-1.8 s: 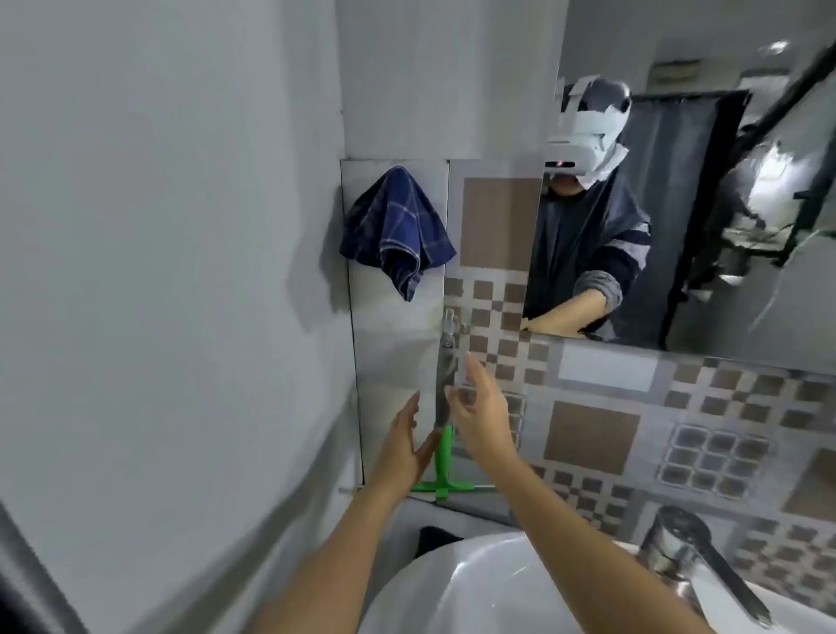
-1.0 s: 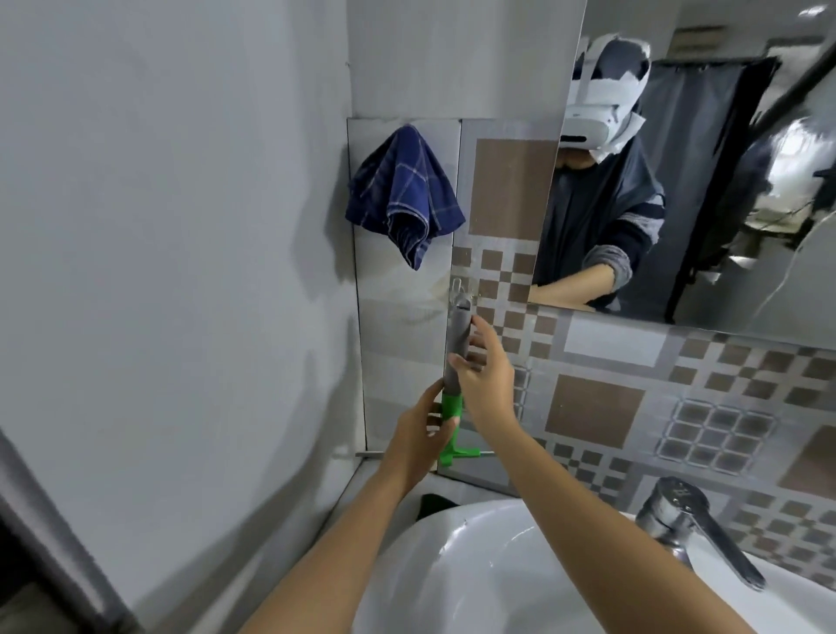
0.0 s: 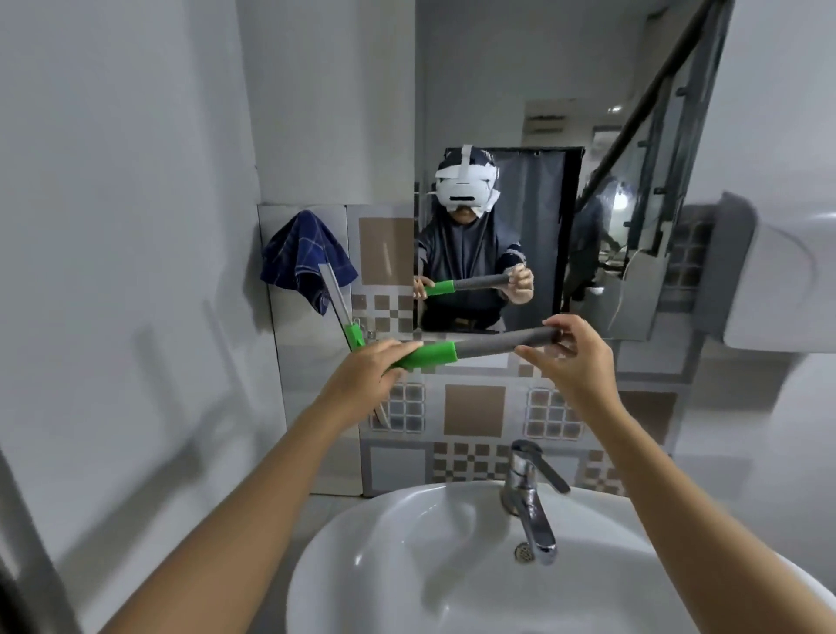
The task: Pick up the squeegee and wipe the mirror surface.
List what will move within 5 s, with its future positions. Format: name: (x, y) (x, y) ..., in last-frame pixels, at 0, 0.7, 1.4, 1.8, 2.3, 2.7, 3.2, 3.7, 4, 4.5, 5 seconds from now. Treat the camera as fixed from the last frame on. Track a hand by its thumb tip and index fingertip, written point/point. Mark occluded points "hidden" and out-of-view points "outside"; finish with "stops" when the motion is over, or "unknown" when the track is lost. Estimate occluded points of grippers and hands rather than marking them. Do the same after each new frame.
green and gray squeegee: (432, 354) (513, 294) (515, 22) outside outside outside outside outside (685, 23) (659, 14) (519, 40)
left hand: (401, 364)/(420, 330) (480, 293)/(508, 268) (486, 121)/(464, 99) (479, 175)/(443, 125) (479, 171)/(440, 124) (478, 176)/(439, 128) (480, 174)/(436, 133) (477, 181)/(436, 132) (477, 182)/(437, 129) (497, 190)/(465, 129) (469, 196)/(436, 138)
right hand: (518, 350)/(539, 325) (528, 315)/(526, 277) (523, 34)/(515, 12) outside outside outside outside (730, 11)/(716, 10) (683, 55)/(679, 55) (634, 36)/(622, 63) (516, 70)/(525, 76)

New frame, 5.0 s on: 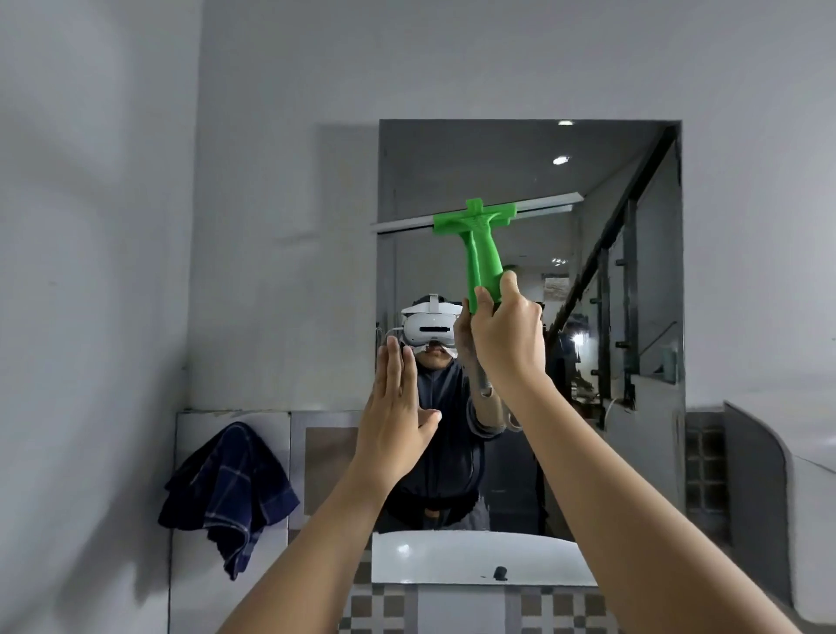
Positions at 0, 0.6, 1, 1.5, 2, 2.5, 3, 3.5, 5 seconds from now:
green and gray squeegee: (487, 264) (568, 276) (657, 299) (654, 336) (597, 378) (506, 351) (488, 357) (567, 359) (554, 448)
left hand: (441, 405)/(401, 343) (450, 424)/(404, 362) (454, 421)/(403, 358) (450, 424)/(403, 360) (438, 436)/(399, 369) (426, 446)/(398, 381) (443, 477)/(398, 412) (448, 484)/(401, 422) (438, 495)/(401, 431)
right hand: (485, 285)/(495, 288) (579, 289)/(579, 264) (673, 319)/(667, 302) (663, 366)/(659, 353) (587, 396)/(582, 403) (494, 364)/(496, 370) (503, 383)/(517, 352) (591, 375)/(588, 338) (537, 460)/(532, 466)

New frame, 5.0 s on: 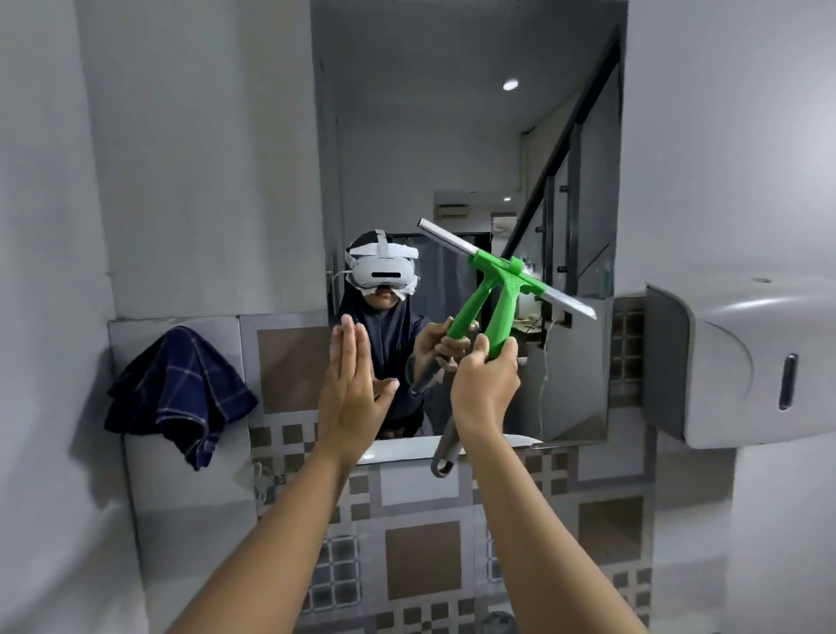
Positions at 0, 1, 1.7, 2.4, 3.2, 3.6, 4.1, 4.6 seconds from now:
green and gray squeegee: (500, 324) (478, 316) (564, 319) (573, 371) (470, 431) (442, 436) (423, 447) (533, 430)
left hand: (395, 383)/(356, 327) (403, 418)/(351, 363) (395, 406)/(348, 354) (385, 311)/(349, 260) (360, 311)/(346, 257) (358, 312)/(346, 257) (359, 311)/(345, 259) (383, 327)/(346, 275)
right hand: (485, 336)/(481, 342) (499, 339)/(499, 301) (578, 339)/(578, 309) (571, 393)/(579, 370) (457, 443)/(456, 449) (428, 454)/(427, 453) (415, 478)/(428, 461) (550, 461)/(548, 418)

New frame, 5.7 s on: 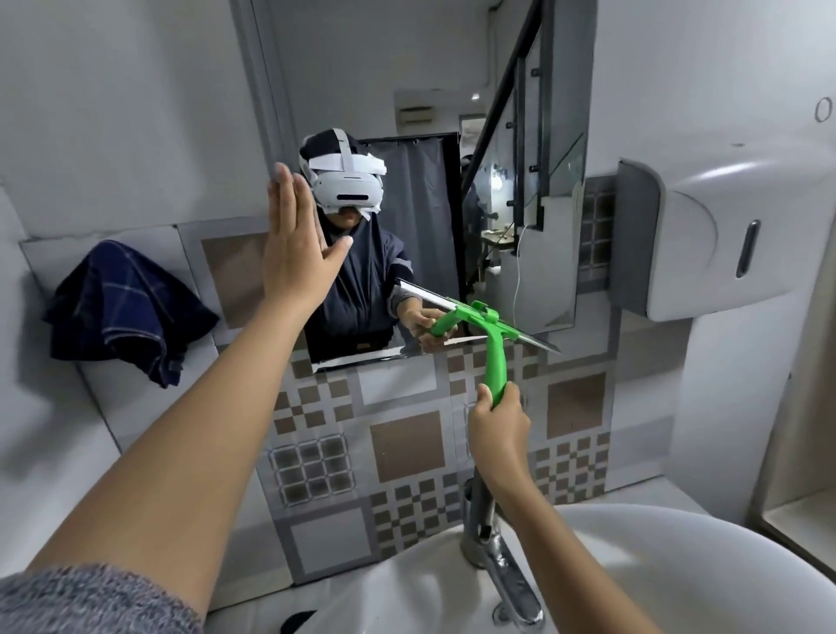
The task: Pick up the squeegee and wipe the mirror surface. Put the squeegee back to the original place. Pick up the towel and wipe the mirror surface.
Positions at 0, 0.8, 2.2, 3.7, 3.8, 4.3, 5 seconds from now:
green and gray squeegee: (495, 373) (430, 407) (279, 396) (238, 561) (240, 556) (244, 544) (220, 528)
left hand: (349, 233)/(292, 171) (348, 292)/(315, 231) (301, 408)/(290, 375) (272, 577)/(247, 538) (274, 573)/(249, 532) (274, 560)/(253, 525) (70, 346)/(52, 319)
right hand: (484, 384)/(482, 391) (430, 432)/(438, 416) (320, 342)/(346, 278) (245, 547)/(252, 484) (248, 540)/(256, 479) (254, 532)/(262, 474) (180, 339)/(184, 317)

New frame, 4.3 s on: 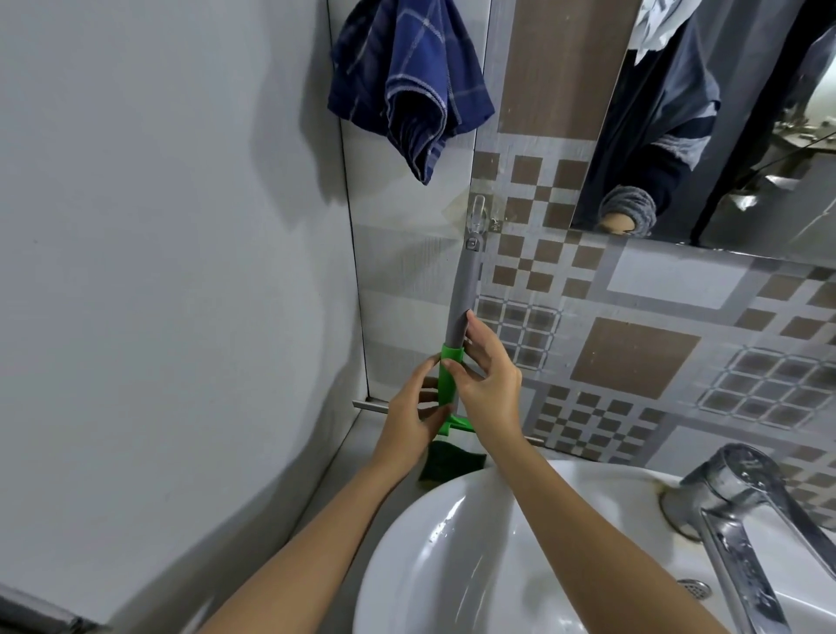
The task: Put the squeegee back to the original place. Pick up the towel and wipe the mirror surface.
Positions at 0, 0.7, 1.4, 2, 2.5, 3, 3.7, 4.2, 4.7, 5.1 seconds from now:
blue plaid towel: (409, 76) (409, 76) (477, 53) outside hidden outside hidden hidden outside outside
left hand: (454, 398)/(445, 358) (358, 85)/(348, 42) outside outside unknown
right hand: (447, 365)/(468, 316) (473, 111)/(479, 84) outside outside unknown

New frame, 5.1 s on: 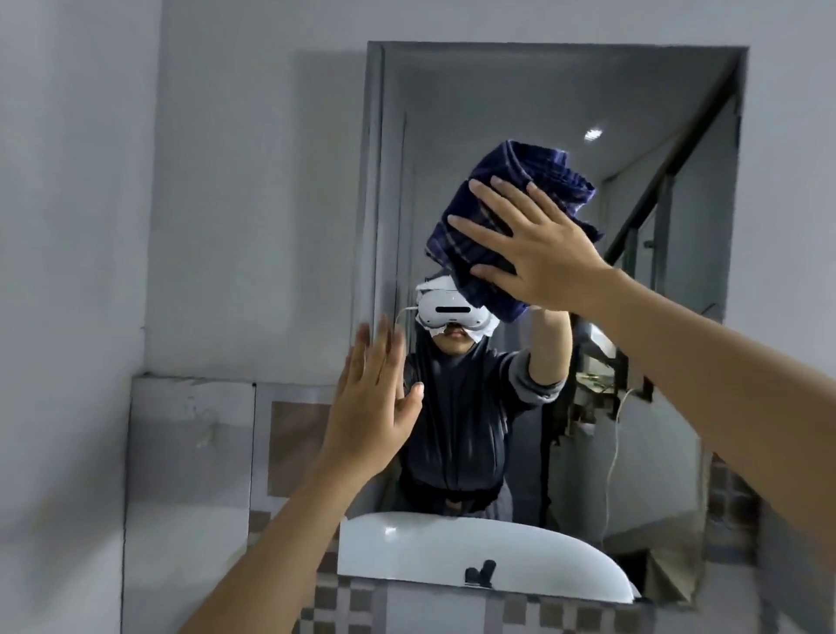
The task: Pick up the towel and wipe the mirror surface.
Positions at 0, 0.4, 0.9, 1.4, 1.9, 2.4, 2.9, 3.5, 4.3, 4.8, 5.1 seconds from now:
blue plaid towel: (512, 229) (652, 328) (422, 322) (618, 359) (580, 457) (416, 455) (629, 546) (453, 554) (424, 562) (397, 581) outside
left hand: (419, 387)/(396, 325) (427, 418)/(393, 348) (408, 486)/(364, 418) (407, 463)/(362, 405) (380, 348)/(370, 295) (376, 349)/(370, 296) (393, 364)/(367, 314) (367, 445)/(356, 387) (353, 569)/(356, 542) (349, 538)/(357, 527) (317, 571)/(328, 559)
right hand: (469, 264)/(453, 215) (593, 304)/(644, 266) (375, 352)/(369, 299) (573, 390)/(567, 334) (524, 425)/(578, 399) (374, 492)/(359, 446) (576, 536)/(620, 495) (397, 546)/(423, 502) (382, 588)/(375, 541) (406, 587)/(410, 541) (422, 598)/(430, 578)

